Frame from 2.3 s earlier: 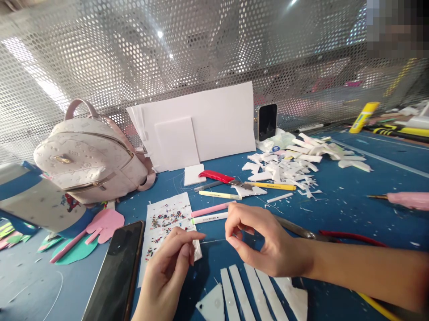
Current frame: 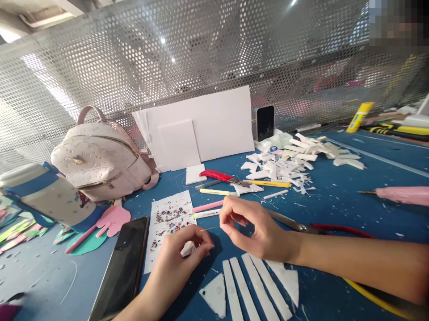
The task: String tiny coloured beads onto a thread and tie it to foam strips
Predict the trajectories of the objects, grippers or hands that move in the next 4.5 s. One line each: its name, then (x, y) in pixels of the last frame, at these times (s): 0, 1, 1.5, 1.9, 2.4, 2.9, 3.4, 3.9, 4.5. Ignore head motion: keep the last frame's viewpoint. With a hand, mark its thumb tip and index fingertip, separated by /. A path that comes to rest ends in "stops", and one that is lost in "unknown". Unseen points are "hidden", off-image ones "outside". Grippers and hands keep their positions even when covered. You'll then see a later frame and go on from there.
thin clear thread: (213, 228) (211, 236) (211, 236) (212, 237) (211, 237) (211, 238) (211, 245) hidden hidden
left hand: (208, 244)/(210, 252) (197, 241)/(196, 238) (198, 244)/(200, 247) (197, 243)/(200, 246) (198, 243)/(200, 246) (199, 242)/(201, 246) (200, 244)/(202, 248) (211, 254)/(205, 242) (219, 276)/(218, 281)
right hand: (227, 228)/(228, 231) (228, 233)/(230, 237) (227, 232)/(229, 236) (228, 233)/(230, 236) (227, 233)/(230, 236) (226, 234)/(228, 237) (224, 237)/(225, 240) (218, 254)/(215, 256) (228, 244)/(223, 242)

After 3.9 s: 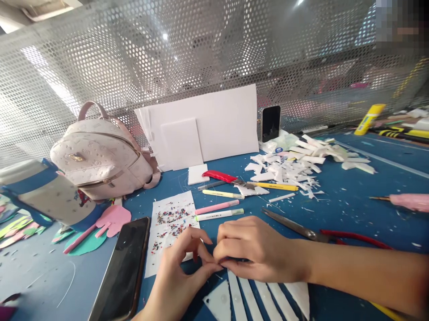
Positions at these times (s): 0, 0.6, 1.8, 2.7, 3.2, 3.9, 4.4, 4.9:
thin clear thread: hidden hidden (216, 252) (213, 253) (212, 253) (213, 239) stops
left hand: (216, 260)/(210, 247) (225, 284)/(225, 290) (182, 243)/(194, 244) (166, 216)/(169, 221) (165, 216)/(168, 219) (208, 254)/(205, 253) (205, 249)/(200, 238) (206, 251)/(202, 239)
right hand: (224, 261)/(220, 262) (234, 250)/(229, 248) (219, 244)/(221, 250) (219, 242)/(220, 248) (219, 242)/(221, 248) (223, 231)/(226, 236) stops

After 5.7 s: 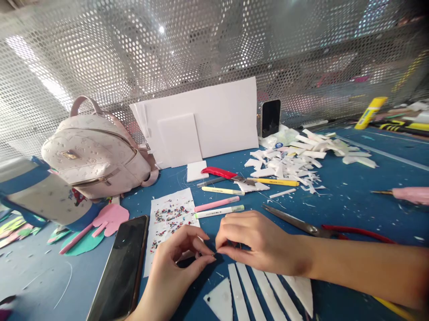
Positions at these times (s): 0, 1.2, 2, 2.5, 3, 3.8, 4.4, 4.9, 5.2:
thin clear thread: (215, 254) (215, 251) (219, 252) (216, 243) (216, 243) (215, 246) (218, 260) (223, 262) (223, 265)
left hand: (213, 254)/(206, 242) (211, 256)/(204, 247) (201, 248)/(191, 234) (199, 247)/(185, 230) (200, 246)/(185, 229) (200, 246)/(187, 228) (214, 255)/(203, 240) (218, 262)/(208, 246) (220, 269)/(216, 260)
right hand: (222, 249)/(221, 253) (224, 244)/(216, 249) (231, 236)/(233, 242) (232, 231)/(232, 236) (231, 232)/(233, 237) (232, 236)/(232, 244) (221, 259)/(220, 258) (230, 256)/(229, 258) (231, 259)/(225, 260)

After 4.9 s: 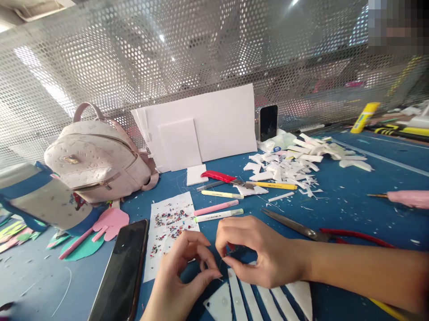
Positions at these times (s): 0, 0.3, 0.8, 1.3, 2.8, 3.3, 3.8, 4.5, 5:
thin clear thread: (222, 266) (222, 269) (217, 269) (211, 263) stops
left hand: (217, 266)/(208, 250) (219, 274)/(216, 264) (205, 259)/(203, 250) (172, 216)/(175, 219) (166, 218)/(169, 213) (166, 217)/(169, 210) (165, 217)/(172, 211) (169, 216)/(168, 210) (172, 217)/(175, 209)
right hand: (228, 259)/(228, 262) (230, 263)/(224, 264) (222, 261)/(221, 260) (221, 251)/(222, 255) stops

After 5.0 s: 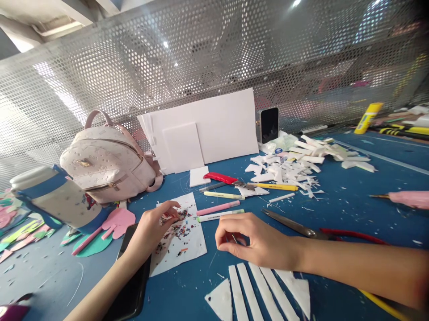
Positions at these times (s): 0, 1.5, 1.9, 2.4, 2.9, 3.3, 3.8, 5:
thin clear thread: (212, 259) (212, 251) (213, 232) stops
left hand: (175, 217)/(178, 209) (190, 219)/(184, 211) (203, 238)/(195, 224) (206, 240)/(198, 226) (205, 241)/(198, 222) (206, 241)/(198, 223) (205, 240)/(198, 222) (202, 234)/(195, 221)
right hand: (222, 247)/(223, 252) (221, 239)/(223, 245) (222, 223)/(224, 228) (224, 223)/(225, 226) (222, 221)/(225, 226) (223, 222)/(225, 226) (223, 222)/(225, 227) (224, 226)/(224, 231)

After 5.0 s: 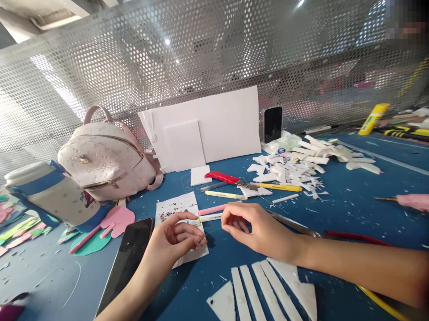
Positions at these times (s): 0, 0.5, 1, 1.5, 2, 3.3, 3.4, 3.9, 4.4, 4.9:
thin clear thread: (214, 233) (215, 236) (215, 239) (217, 248) hidden (216, 244) (216, 243) (218, 246) stops
left hand: (205, 234)/(197, 221) (205, 235)/(198, 223) (203, 236)/(200, 225) (197, 245)/(205, 229) (194, 247)/(208, 231) (212, 240)/(199, 219) (213, 240)/(200, 219) (214, 244)/(202, 222) (214, 247)/(204, 223) (214, 247)/(206, 224)
right hand: (227, 227)/(227, 232) (227, 231)/(228, 237) (226, 234)/(226, 238) (225, 240)/(224, 243) (219, 250)/(219, 247) (221, 242)/(221, 244) (222, 242)/(221, 245) (225, 244)/(223, 248) stops

